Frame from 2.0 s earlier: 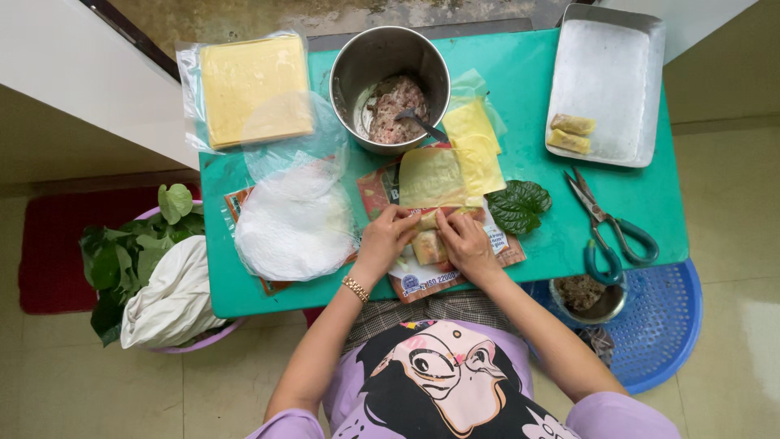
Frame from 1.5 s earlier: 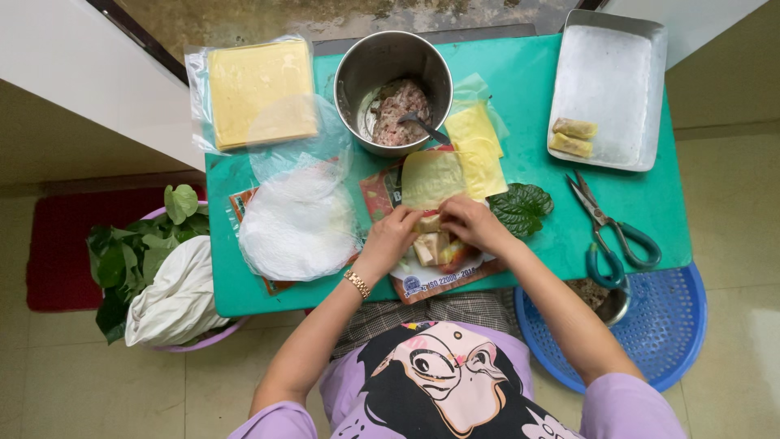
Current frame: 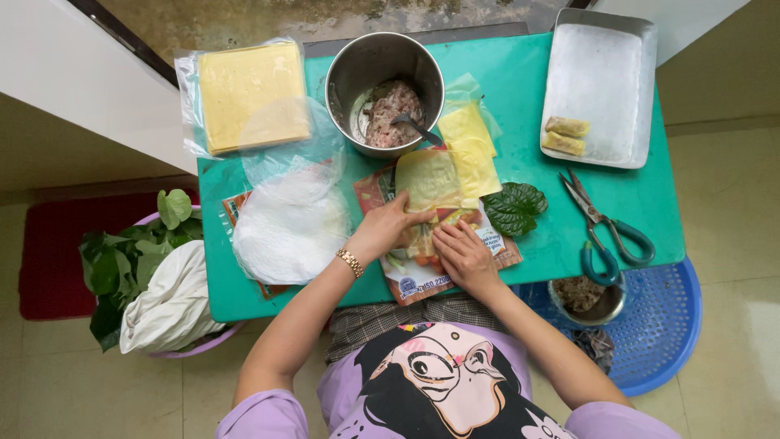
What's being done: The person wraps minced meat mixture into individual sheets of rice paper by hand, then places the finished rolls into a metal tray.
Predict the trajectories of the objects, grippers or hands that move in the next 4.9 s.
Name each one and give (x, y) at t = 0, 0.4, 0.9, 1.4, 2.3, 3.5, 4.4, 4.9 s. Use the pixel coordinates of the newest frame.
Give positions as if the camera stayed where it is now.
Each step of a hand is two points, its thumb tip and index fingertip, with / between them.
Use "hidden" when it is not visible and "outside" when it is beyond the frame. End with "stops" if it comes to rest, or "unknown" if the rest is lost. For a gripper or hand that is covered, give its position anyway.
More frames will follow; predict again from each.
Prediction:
left hand: (403, 238)/(433, 213) (403, 254)/(431, 214) (408, 238)/(415, 195) (404, 223)/(411, 214) (409, 240)/(411, 233) (415, 238)/(417, 218) (401, 249)/(412, 241) (415, 255)/(411, 248)
right hand: (441, 253)/(434, 236) (441, 252)/(435, 239) (437, 223)/(440, 207) (436, 222)/(439, 213) (441, 239)/(439, 232) (431, 238)/(427, 215) (438, 251)/(433, 242) (436, 254)/(437, 246)

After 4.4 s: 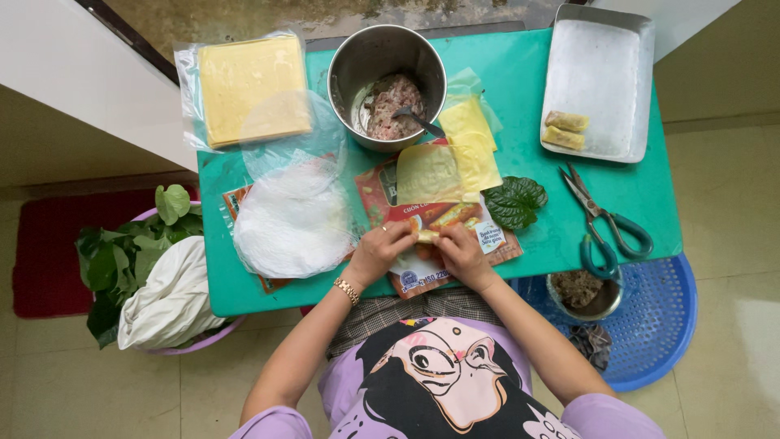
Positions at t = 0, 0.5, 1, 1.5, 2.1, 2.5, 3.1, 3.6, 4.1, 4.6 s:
yellow spring roll: (427, 235) (426, 239) (431, 257) (438, 249) (438, 245) (437, 232) (437, 230) (434, 238) stops
left hand: (402, 245)/(413, 237) (416, 250)/(412, 243) (420, 245)/(412, 230) (420, 254)/(420, 237) (427, 234)/(433, 232) (425, 233)/(434, 223) (419, 230)/(428, 222) (418, 231)/(430, 227) (423, 235)/(432, 230) (424, 235)/(431, 231)
right hand: (439, 247)/(434, 238) (437, 250)/(438, 242) (451, 230)/(447, 224) (437, 267)/(442, 243) (452, 242)/(443, 240) (454, 231)/(447, 226) (456, 224)/(445, 223) (450, 233)/(444, 228) (448, 238)/(441, 231) (450, 253)/(444, 239)

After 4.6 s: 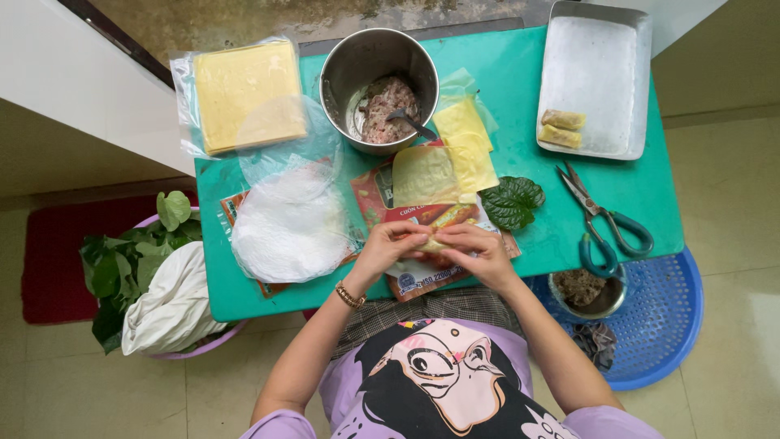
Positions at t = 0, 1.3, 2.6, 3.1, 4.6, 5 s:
yellow spring roll: (433, 244) (447, 238) (563, 95) (566, 103) stops
left hand: (422, 236)/(429, 231) (431, 225)/(436, 223) (426, 218)/(430, 208) (389, 189)/(379, 172) (415, 263)/(417, 247) (398, 250)/(400, 235)
right hand: (448, 253)/(442, 239) (462, 244)/(455, 227) (567, 94)/(563, 87) (469, 176)/(468, 167) (465, 242)/(448, 239) (482, 197)/(471, 189)

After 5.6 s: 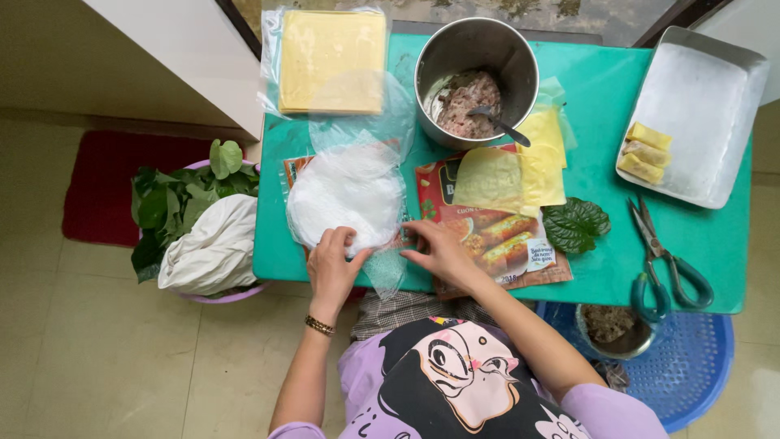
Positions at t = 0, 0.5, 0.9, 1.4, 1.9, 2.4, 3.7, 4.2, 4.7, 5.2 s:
translucent rice paper sheet: (385, 265) (402, 263) (472, 230) (468, 231) stops
metal spoon: (498, 123) (498, 123) (498, 123) (498, 123) (498, 123) (498, 119) (483, 83) (552, 187) (496, 241) (494, 237)
left hand: (369, 253)/(352, 237) (382, 240)/(374, 225) (454, 231)/(444, 203) (451, 251)/(466, 233) (453, 251)/(465, 232) (449, 194)/(443, 166) (444, 130)/(413, 96) (428, 164)/(410, 135) (474, 266)/(480, 246) (473, 268)/(480, 246)
right hand: (406, 253)/(403, 228) (421, 268)/(424, 262) (487, 242)/(494, 236) (479, 238)/(491, 233) (473, 236)/(495, 226) (497, 141)/(494, 127) (511, 54)/(496, 74) (605, 190)/(582, 189) (511, 269)/(503, 253) (511, 260)/(506, 248)

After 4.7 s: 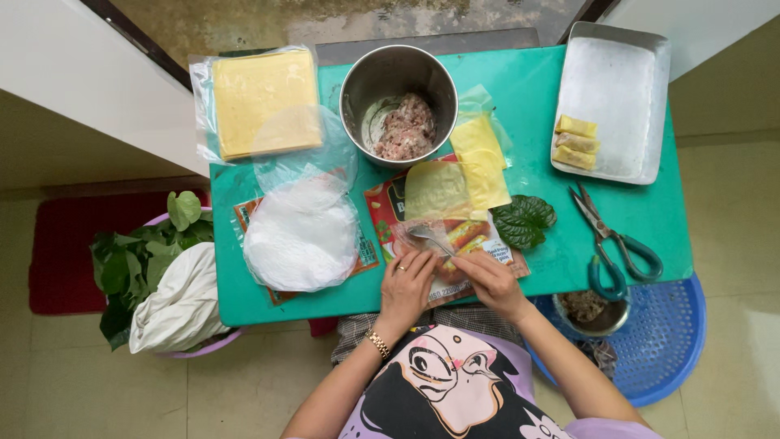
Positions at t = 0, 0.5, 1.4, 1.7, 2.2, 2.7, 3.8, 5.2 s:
metal spoon: (447, 249) (447, 244) (471, 239) (460, 250) (472, 238) (445, 242) (472, 228) (427, 132)
left hand: (433, 275)/(435, 255) (433, 277)/(435, 255) (431, 278)/(435, 256) (431, 278)/(434, 256) (430, 279)/(433, 256) (429, 277)/(433, 255) (426, 280)/(432, 256) (399, 225)/(399, 221)
right hand: (467, 273)/(455, 259) (467, 263)/(460, 253) (482, 249)/(476, 240) (483, 264)/(477, 254) (492, 256)/(486, 247) (459, 263)/(454, 252) (498, 237)/(489, 230) (441, 219)/(440, 211)

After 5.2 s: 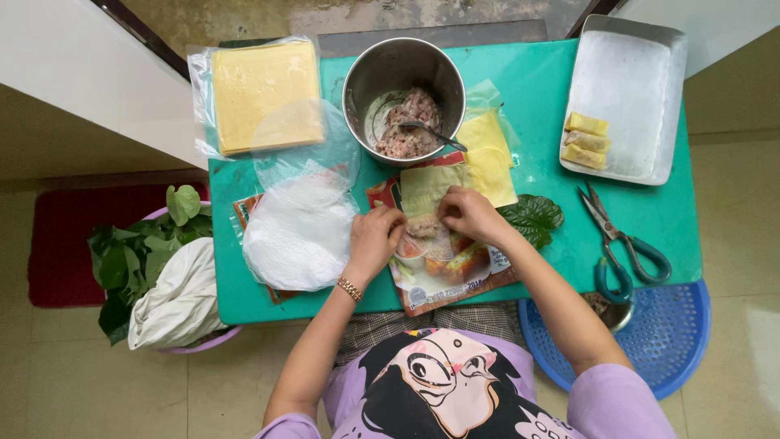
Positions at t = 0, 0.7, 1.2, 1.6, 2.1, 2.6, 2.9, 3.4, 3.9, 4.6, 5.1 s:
translucent rice paper sheet: (424, 237) (426, 238) (426, 245) (437, 245) (433, 243) (434, 239) (430, 235) (432, 237) (441, 235) (436, 240) (433, 240)
left hand: (402, 227)/(402, 224) (403, 231)/(406, 227) (405, 256)/(411, 251) (430, 252)/(432, 232) (425, 255)/(432, 232) (427, 245)/(431, 228) (424, 247)/(426, 228) (424, 249)/(422, 238) (431, 244)/(429, 230) (433, 253)/(432, 234) (415, 221)/(423, 227)
right hand: (445, 221)/(444, 214) (449, 224)/(448, 217) (448, 252)/(444, 247) (450, 256)/(450, 249) (441, 251)/(438, 234) (439, 245)/(439, 229) (441, 243)/(441, 229) (440, 248)/(439, 240) (453, 243)/(454, 225) (447, 232)/(449, 232) (452, 221)/(453, 228)

